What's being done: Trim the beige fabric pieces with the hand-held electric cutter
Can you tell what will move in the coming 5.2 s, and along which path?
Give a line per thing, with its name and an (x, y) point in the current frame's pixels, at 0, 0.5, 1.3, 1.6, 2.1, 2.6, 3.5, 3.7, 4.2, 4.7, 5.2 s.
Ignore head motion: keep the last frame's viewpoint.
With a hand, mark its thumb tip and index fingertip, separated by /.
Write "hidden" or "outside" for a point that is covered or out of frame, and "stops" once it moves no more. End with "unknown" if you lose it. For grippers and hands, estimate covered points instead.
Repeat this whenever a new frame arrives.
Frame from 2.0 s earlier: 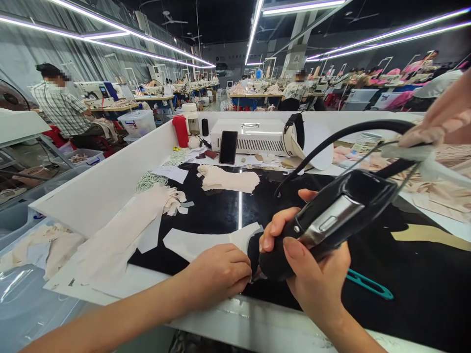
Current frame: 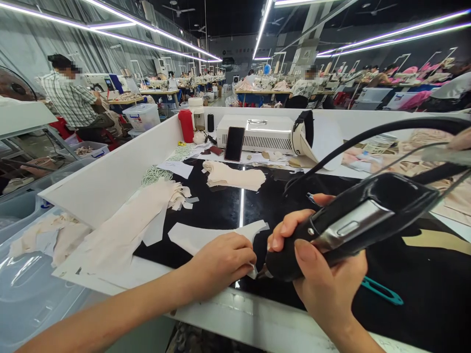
black hand-held electric cutter: (350, 223) (352, 222) (350, 221) (351, 221) (351, 219) (350, 219) (352, 221) (350, 222) (350, 234) (360, 194) (341, 196)
pale beige fabric piece: (216, 235) (217, 235) (216, 238) (216, 238) (217, 237) (217, 237) (216, 237) (217, 237) (218, 241) (201, 243) (196, 245)
left hand: (253, 264)/(252, 269) (249, 270)/(257, 277) (249, 278)/(255, 278) (250, 278)/(255, 278) (251, 278)/(257, 278) (250, 278)/(257, 278) (250, 278)/(257, 279) (251, 278)/(257, 279) (246, 284)/(252, 282) (259, 276)/(264, 272) (265, 264)/(268, 256)
right hand: (292, 232)/(315, 199) (292, 233)/(315, 199) (292, 233)/(316, 201) (292, 234)/(317, 202) (292, 229)/(318, 197) (291, 230)/(316, 198) (290, 230)/(317, 199) (288, 229)/(314, 199) (290, 240)/(315, 207) (308, 196)/(333, 189) (292, 199)/(319, 196)

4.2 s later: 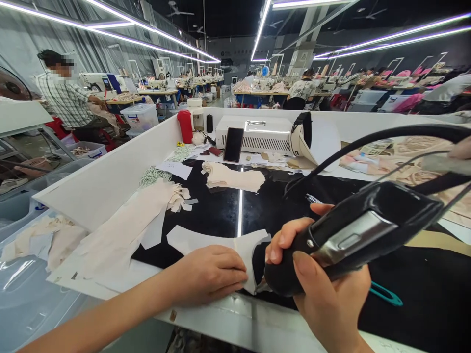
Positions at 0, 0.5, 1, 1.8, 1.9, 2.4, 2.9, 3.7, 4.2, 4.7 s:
black hand-held electric cutter: (352, 237) (360, 196) (341, 198) (339, 197) (339, 197) (340, 196) (338, 197) (358, 208) (369, 209) (364, 202)
pale beige fabric piece: (217, 243) (200, 246) (195, 248) (193, 245) (193, 245) (193, 244) (193, 244) (198, 242) stops
left hand: (246, 287)/(252, 284) (260, 278)/(264, 274) (265, 266)/(268, 258) (253, 261)/(261, 254) (253, 261)/(260, 254) (254, 261)/(260, 253) (254, 261)/(261, 252) (251, 263)/(256, 263) stops
right hand: (291, 244)/(316, 209) (308, 198)/(333, 191) (292, 201)/(319, 198) (291, 200)/(316, 198) (291, 200)/(317, 198) (291, 199)/(318, 196) (295, 199)/(317, 197) (300, 210)/(330, 198) (311, 210)/(337, 189) (310, 202)/(336, 184)

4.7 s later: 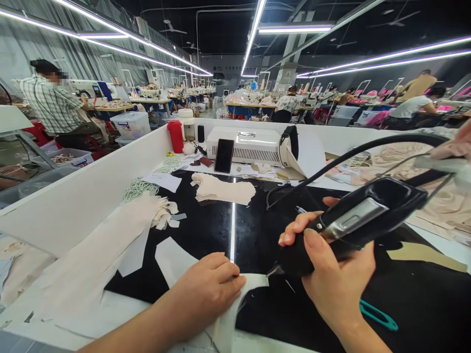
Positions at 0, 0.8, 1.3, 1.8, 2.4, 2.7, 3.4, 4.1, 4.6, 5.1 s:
black hand-held electric cutter: (352, 224) (333, 219) (338, 221) (341, 234) (356, 236) (356, 237) (375, 262) (381, 284) (371, 273) (334, 240)
pale beige fabric piece: (187, 265) (187, 264) (186, 264) (186, 263) (186, 263) (186, 263) (197, 265) (201, 269) (205, 271) (208, 270)
left hand: (242, 283)/(248, 285) (241, 282)/(248, 284) (239, 284)/(248, 285) (235, 286)/(247, 290) (236, 286)/(247, 290) (234, 285)/(246, 289) (214, 290)/(237, 284) (248, 336)/(246, 294) outside/(251, 297) outside/(253, 298)
right hand: (300, 222)/(324, 202) (287, 221)/(310, 200) (291, 223)/(312, 204) (288, 236)/(311, 210) (302, 236)/(324, 211) (300, 236)/(323, 211) (300, 255)/(335, 228) (295, 270)/(336, 244) (302, 257)/(335, 231) (279, 235)/(308, 214)

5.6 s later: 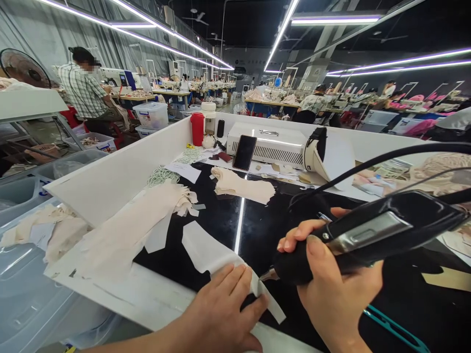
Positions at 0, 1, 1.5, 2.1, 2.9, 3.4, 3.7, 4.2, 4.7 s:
black hand-held electric cutter: (364, 235) (364, 242) (359, 235) (334, 226) (345, 203) (431, 252) (422, 258) (433, 263) (433, 260)
pale beige fabric piece: (221, 260) (227, 258) (228, 257) (223, 251) (229, 270) (254, 271) (246, 256) stops
left hand: outside/(266, 295) outside/(259, 297) outside/(259, 299) (243, 308)/(249, 283) (239, 278)/(243, 285) (231, 285)/(249, 295) (271, 301)/(278, 306) (261, 289)/(274, 291) (261, 293)/(275, 293)
right hand: (301, 228)/(332, 214) (301, 232)/(335, 216) (297, 225)/(331, 210) (285, 224)/(310, 208) (298, 201)/(327, 190) (353, 240)/(383, 210) (348, 246)/(390, 215) (351, 249)/(390, 220) (354, 245)/(392, 219)

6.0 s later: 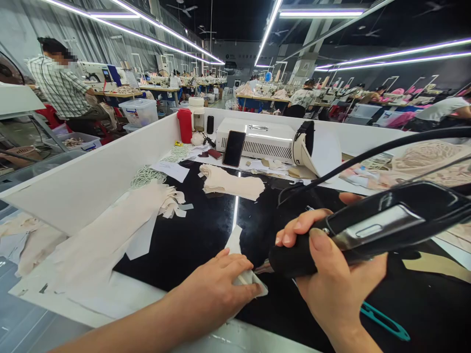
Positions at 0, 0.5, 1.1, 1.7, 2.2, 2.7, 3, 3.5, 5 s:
black hand-held electric cutter: (369, 229) (365, 231) (370, 249) (369, 247) (351, 229) (351, 229) (352, 233) (351, 230) (328, 211)
pale beige fabric piece: (239, 265) (239, 267) (234, 266) (233, 300) (233, 301) (237, 305) (220, 310) (221, 310) (229, 304)
left hand: (245, 292)/(263, 292) (246, 298)/(261, 289) (257, 307)/(257, 302) (239, 290)/(249, 289) (242, 292)/(250, 288) (246, 293)/(249, 285) (239, 274)/(241, 274) (233, 279)/(239, 276) (234, 282)/(242, 275)
right hand: (303, 220)/(339, 198) (300, 223)/(336, 201) (303, 237)/(341, 212) (303, 233)/(341, 209) (289, 220)/(326, 201) (287, 223)/(323, 202) (288, 223)/(322, 202) (289, 223)/(326, 202) (275, 202)/(310, 181)

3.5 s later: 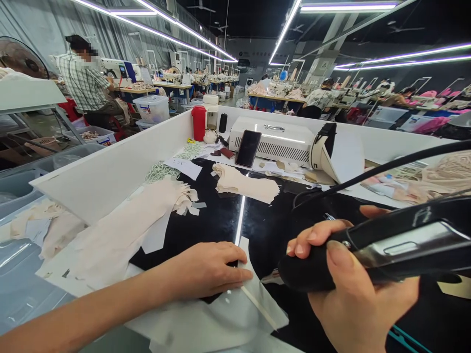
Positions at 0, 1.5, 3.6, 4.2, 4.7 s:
black hand-held electric cutter: (390, 245) (360, 221) (447, 230) stops
pale beige fabric piece: (232, 312) (240, 307) hidden (238, 233) (242, 187)
left hand: (245, 282)/(250, 279) (246, 285)/(254, 279) (232, 228)/(230, 237) (233, 199)/(223, 216) (232, 168)/(227, 170)
right hand: (319, 231)/(363, 211) (301, 208)/(343, 188) unknown

